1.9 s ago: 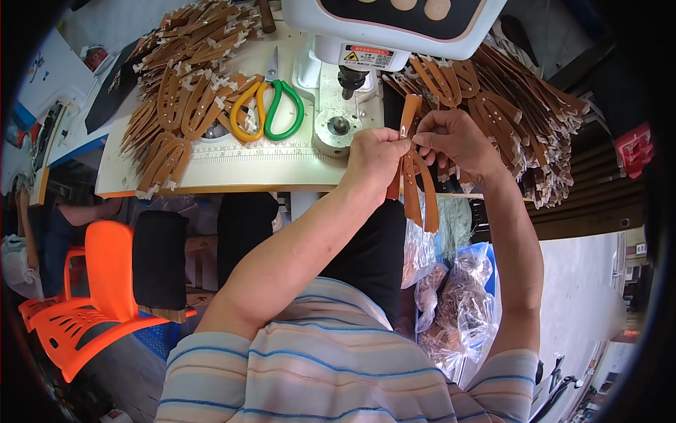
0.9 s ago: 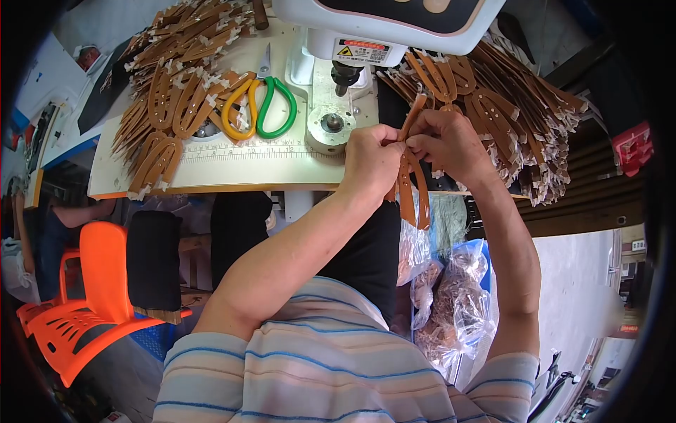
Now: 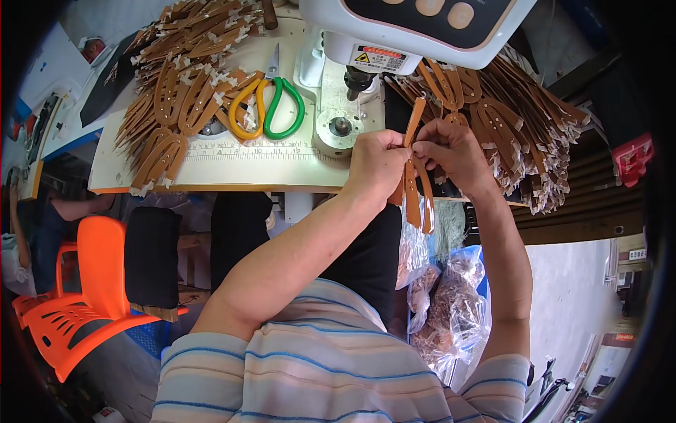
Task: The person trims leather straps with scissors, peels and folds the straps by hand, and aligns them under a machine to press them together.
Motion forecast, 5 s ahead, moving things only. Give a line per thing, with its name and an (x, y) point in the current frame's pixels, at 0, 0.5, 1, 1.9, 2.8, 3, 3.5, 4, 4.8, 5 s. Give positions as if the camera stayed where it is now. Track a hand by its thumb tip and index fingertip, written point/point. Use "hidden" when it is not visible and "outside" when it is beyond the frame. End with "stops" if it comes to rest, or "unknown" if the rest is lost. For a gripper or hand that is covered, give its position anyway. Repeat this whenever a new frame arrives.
brown studded leather strap piece: (410, 153) (408, 157) (411, 152) (409, 151) (420, 192) (415, 205) (368, 213) (358, 226) (345, 183) (343, 180)
left hand: (410, 150)/(417, 152) (409, 150)/(415, 149) (410, 146)/(415, 148) (408, 144)/(416, 146) (411, 188)/(422, 177) (401, 202)/(408, 187) (364, 224)/(360, 206) (347, 236)/(348, 197) (327, 180)/(320, 159) (328, 176)/(322, 155)
right hand: (418, 145)/(419, 145) (415, 146)/(418, 145) (423, 148)/(424, 140) (419, 155)/(420, 145) (407, 233)/(433, 189) (402, 251)/(427, 202) (377, 254)/(379, 211) (375, 233)/(365, 215) (357, 186)/(352, 186) (353, 180)/(348, 189)

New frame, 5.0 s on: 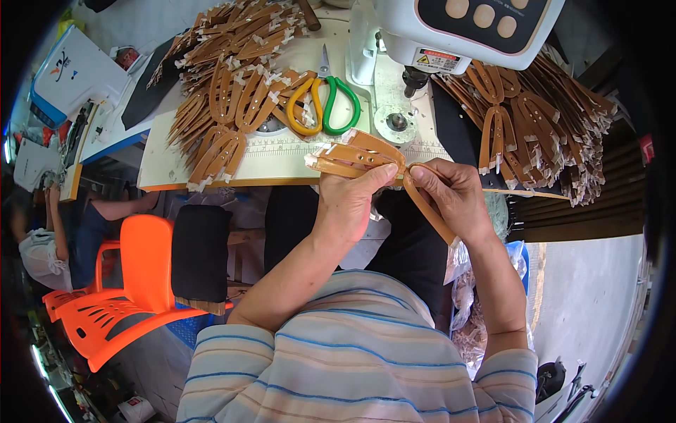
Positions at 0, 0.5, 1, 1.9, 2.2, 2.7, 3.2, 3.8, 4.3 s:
brown studded leather strap piece: (405, 171) (404, 168) (405, 169) (417, 197) (415, 198) (407, 123) (407, 117) stops
left hand: (392, 168)/(384, 149) (393, 166)/(384, 147) (391, 166)/(385, 146) (387, 200)/(391, 199) (394, 200)/(395, 195) (387, 117)/(385, 107) (390, 107)/(386, 99) stops
right hand: (414, 171)/(408, 181) (412, 172)/(411, 170) (415, 178)/(417, 174) (425, 201)/(433, 194) (419, 201)/(427, 190) (413, 122)/(412, 126) (411, 112)/(411, 120) (415, 112)/(414, 118) (415, 111)/(416, 118)

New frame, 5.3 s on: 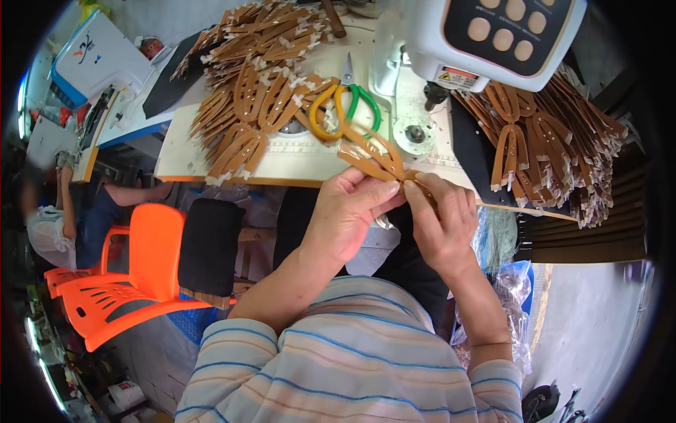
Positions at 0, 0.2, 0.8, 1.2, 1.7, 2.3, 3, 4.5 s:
brown studded leather strap piece: (402, 178) (384, 177) (367, 187) (362, 189) (369, 210) (363, 203) (321, 187) (439, 264)
left hand: (386, 174)/(392, 160) (368, 178)/(376, 160) (355, 186)/(360, 167) (351, 186)/(335, 155) (363, 213)/(337, 166) (356, 206)/(353, 184) (304, 178)/(295, 146) (429, 252)/(436, 237)
right hand: (417, 202)/(415, 183) (403, 209)/(395, 193) (401, 206)/(409, 191) (391, 213)/(391, 210) (376, 184)/(374, 195) (367, 198)/(369, 198) (336, 209)/(333, 204) (455, 284)/(454, 275)

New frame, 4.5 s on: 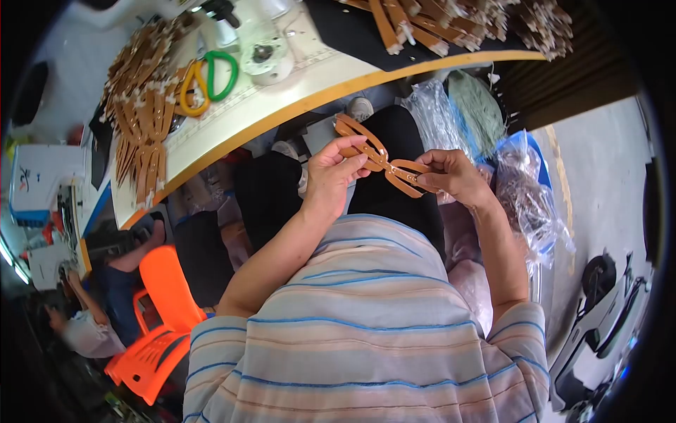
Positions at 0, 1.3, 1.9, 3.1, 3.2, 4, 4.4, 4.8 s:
brown studded leather strap piece: (387, 167) (406, 173) (404, 172) (391, 169) (391, 168) (373, 175) (370, 174) hidden
left hand: (364, 159)/(364, 139) (386, 161)/(382, 132) (385, 161)/(381, 131) (389, 163)/(372, 127) (387, 158)/(370, 121) (361, 185)/(329, 121) (359, 172)/(327, 120) (327, 155)/(302, 104)
right hand: (421, 182)/(416, 171) (434, 191)/(428, 184) (432, 194)/(426, 184) (423, 193)/(420, 184) (422, 194)/(419, 185) (413, 196)/(410, 179) (414, 193)/(410, 181) unknown

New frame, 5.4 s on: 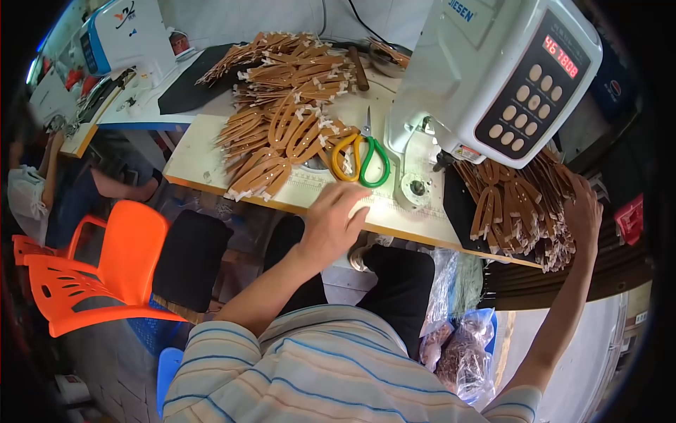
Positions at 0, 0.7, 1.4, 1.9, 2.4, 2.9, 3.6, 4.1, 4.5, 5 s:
scissors with yellow and green handles: (363, 148) (362, 145) (349, 126) (352, 121) stops
pile of brown leather straps: (287, 109) (282, 99) (272, 82) (273, 91) (271, 97) stops
left hand: (363, 209)/(365, 193) (317, 147)/(333, 133) (282, 115)/(298, 110) (249, 138)/(242, 116) (246, 130)/(238, 120) (241, 137)/(235, 114) unknown
right hand: (578, 199)/(575, 172) (356, 183)/(353, 164) (349, 160)/(339, 150) (348, 163)/(340, 144) (320, 164)/(325, 139) (534, 354)/(615, 126) (606, 370)/(646, 245) (298, 218)/(291, 172) (295, 209)/(291, 172) (293, 207)/(297, 170)

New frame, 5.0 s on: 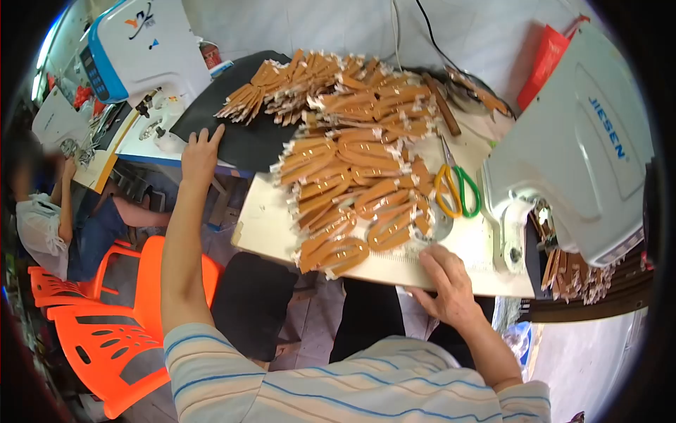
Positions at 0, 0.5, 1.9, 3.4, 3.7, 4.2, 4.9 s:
brown studded leather strap piece: (368, 243) (371, 243) (499, 257) (502, 243) (502, 244) (509, 245) (510, 246)
left hand: (208, 148)/(220, 126) (361, 262)/(366, 245) (519, 268)/(512, 255) (521, 251)/(517, 240) stops
right hand: (413, 289)/(425, 255) (414, 255)/(408, 236) (536, 269)/(539, 254) (535, 251)/(539, 235) (536, 252)/(540, 236) (543, 252)/(548, 237) (544, 253)/(549, 238)

